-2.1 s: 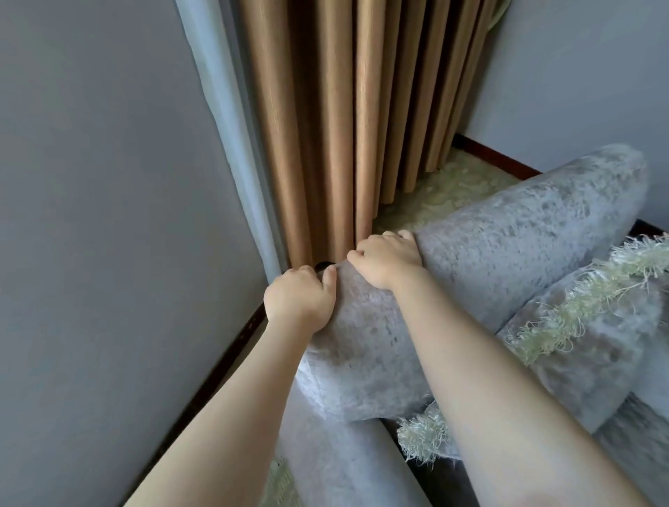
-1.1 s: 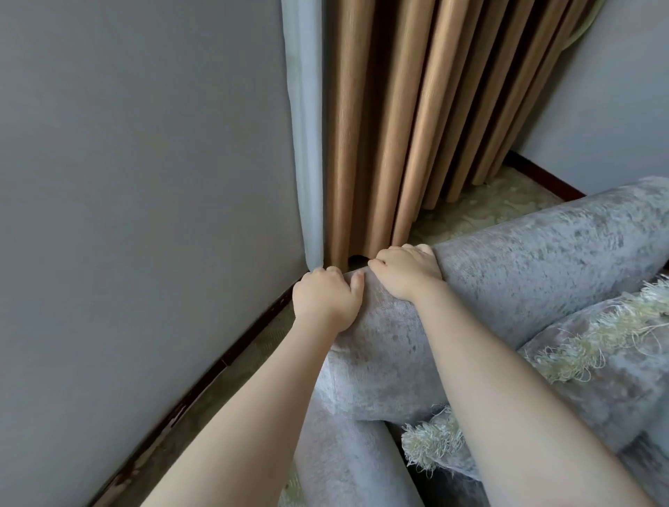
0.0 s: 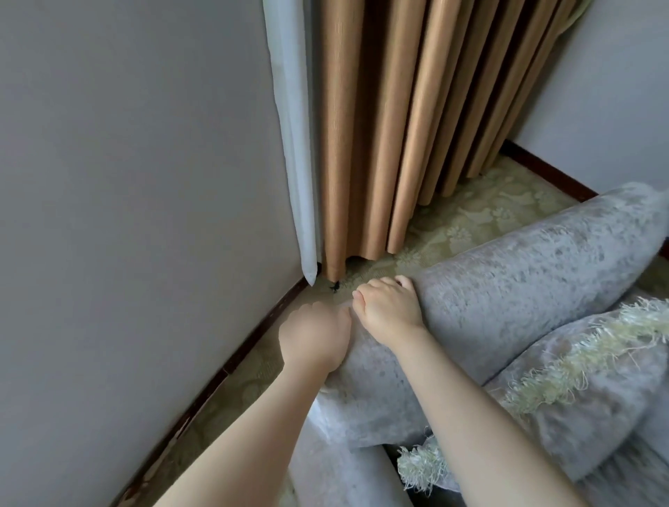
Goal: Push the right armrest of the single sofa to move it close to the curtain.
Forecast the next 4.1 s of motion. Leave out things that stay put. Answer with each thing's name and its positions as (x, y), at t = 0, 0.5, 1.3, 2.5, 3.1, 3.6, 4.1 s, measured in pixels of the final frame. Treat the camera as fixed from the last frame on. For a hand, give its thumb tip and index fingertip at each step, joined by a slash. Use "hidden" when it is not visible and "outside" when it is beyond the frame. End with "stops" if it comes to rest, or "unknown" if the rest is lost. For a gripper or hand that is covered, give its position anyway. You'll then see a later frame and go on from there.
grey velvet armchair: (502, 319) (480, 348) (460, 383) (486, 468) (520, 440) (494, 346) (576, 306)
left hand: (342, 305)/(323, 326) (339, 308)/(321, 321) (288, 356)/(272, 383) (309, 265)/(308, 260) (431, 303)/(471, 294) (508, 238)/(546, 236) (586, 220)/(617, 226)
right hand: (357, 288)/(362, 297) (351, 292)/(357, 297) (304, 337)/(314, 335) (327, 312)/(396, 302) (383, 305)/(446, 332) (507, 242)/(548, 266) (559, 218)/(586, 253)

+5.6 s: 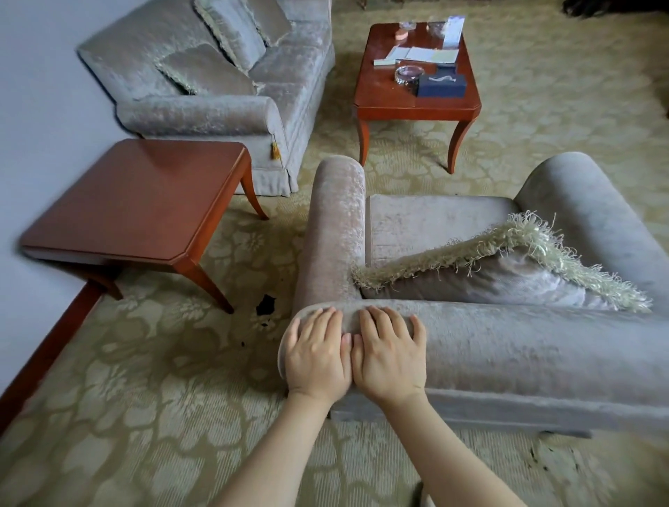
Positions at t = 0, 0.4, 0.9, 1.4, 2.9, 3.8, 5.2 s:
grey velvet armchair: (470, 314) (459, 306) (467, 323) (465, 318) (482, 309) (581, 313) (632, 308)
left hand: (344, 331)/(337, 317) (339, 315)/(333, 303) (336, 326)/(328, 313) (324, 314)/(319, 302) (312, 310)/(306, 298) (592, 348)/(542, 326) outside
right hand: (358, 335)/(368, 323) (355, 317)/(363, 313) (352, 332)/(368, 333) (339, 321)/(348, 307) (430, 332)/(443, 315) outside outside

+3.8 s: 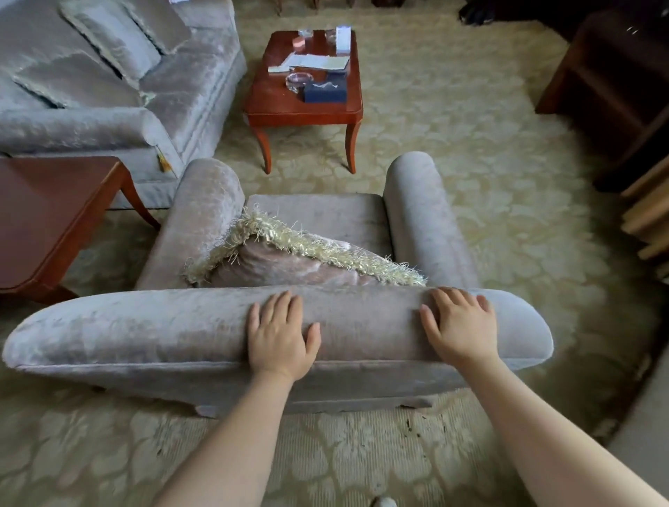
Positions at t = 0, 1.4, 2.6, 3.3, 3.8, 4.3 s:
grey velvet armchair: (314, 298) (349, 288) (269, 294) (239, 290) (234, 287) (222, 278)
left hand: (312, 327)/(294, 313) (478, 334)/(446, 312) (153, 323)/(153, 311) (97, 321)/(102, 310) (96, 320)/(102, 309) (100, 321)/(81, 309)
right hand: (424, 308)/(434, 310) (491, 302)/(489, 295) (161, 334)/(195, 312) (115, 328)/(153, 310) (111, 332)/(154, 310) (105, 333)/(146, 302)

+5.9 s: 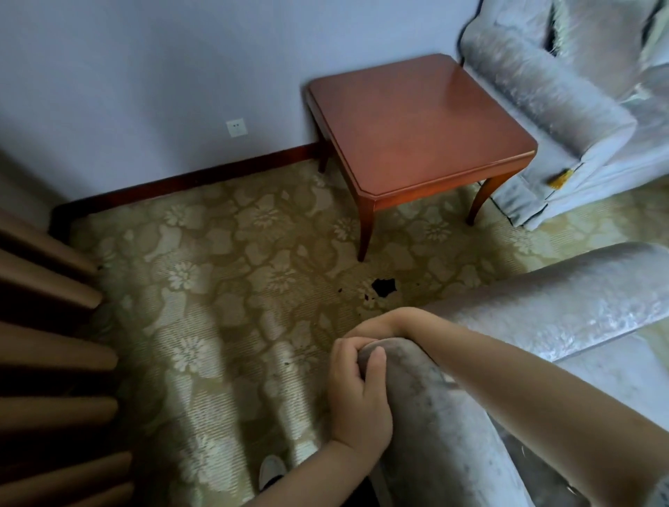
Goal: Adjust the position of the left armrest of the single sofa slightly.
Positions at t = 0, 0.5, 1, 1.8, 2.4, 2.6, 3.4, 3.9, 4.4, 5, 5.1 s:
grey velvet armchair: (544, 387) (528, 341) (517, 480) outside outside outside hidden hidden outside outside outside
left hand: (380, 348)/(383, 352) (366, 302)/(372, 304) (367, 300)/(370, 294) outside outside outside outside unknown
right hand: (348, 337)/(346, 339) (350, 291)/(349, 302) (398, 355)/(433, 347) outside outside outside unknown

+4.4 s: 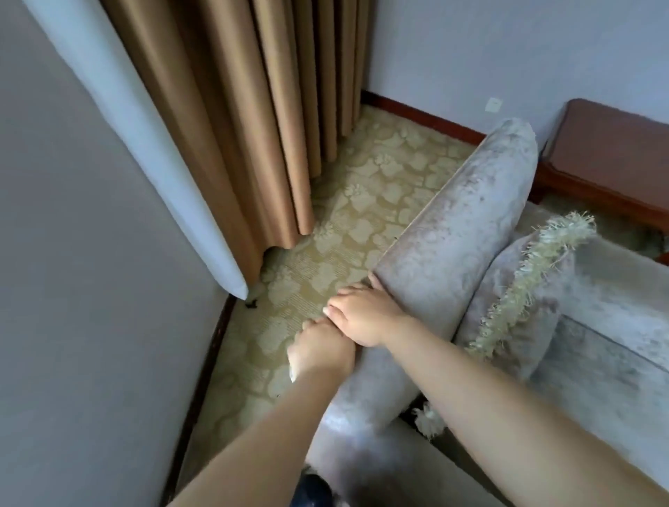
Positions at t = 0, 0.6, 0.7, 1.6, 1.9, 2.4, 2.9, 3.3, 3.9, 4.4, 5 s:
grey velvet armchair: (502, 335) (456, 315) (459, 321) (461, 353) (468, 364) (453, 358) (482, 388) (493, 394) (446, 383) (445, 387) (441, 413)
left hand: (333, 323)/(320, 320) (315, 325)/(315, 343) (316, 326)/(319, 349) (312, 375)/(321, 400) (315, 399)/(317, 425) (301, 388)/(306, 413) (322, 424)/(325, 446) (329, 432)/(338, 468) (296, 428)/(307, 458) (291, 423)/(302, 453) (275, 469)/(284, 493)
right hand: (326, 302)/(328, 305) (322, 305)/(328, 319) (321, 305)/(327, 317) (317, 347)/(322, 352) (320, 369)/(327, 371) (306, 362)/(317, 367) (324, 388)/(325, 385) (333, 393)/(335, 392) (301, 393)/(314, 396) (298, 388)/(312, 394) (281, 427)/(296, 424)

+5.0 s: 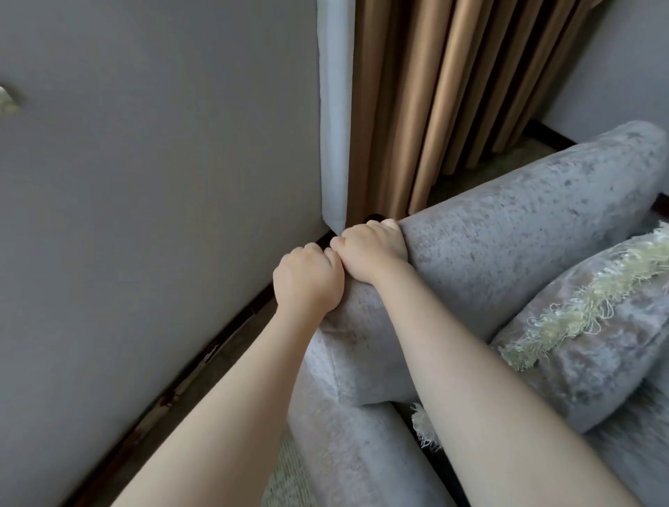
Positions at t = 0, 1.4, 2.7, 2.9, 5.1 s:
grey velvet armchair: (481, 293) (539, 331) (549, 221) (562, 203) outside
left hand: (321, 246)/(317, 270) (340, 190)/(340, 199) (569, 166)/(624, 160) (598, 152)/(636, 152) outside
right hand: (337, 233)/(346, 253) (403, 205)/(485, 200) (506, 192)/(523, 227) (526, 177)/(543, 209) unknown

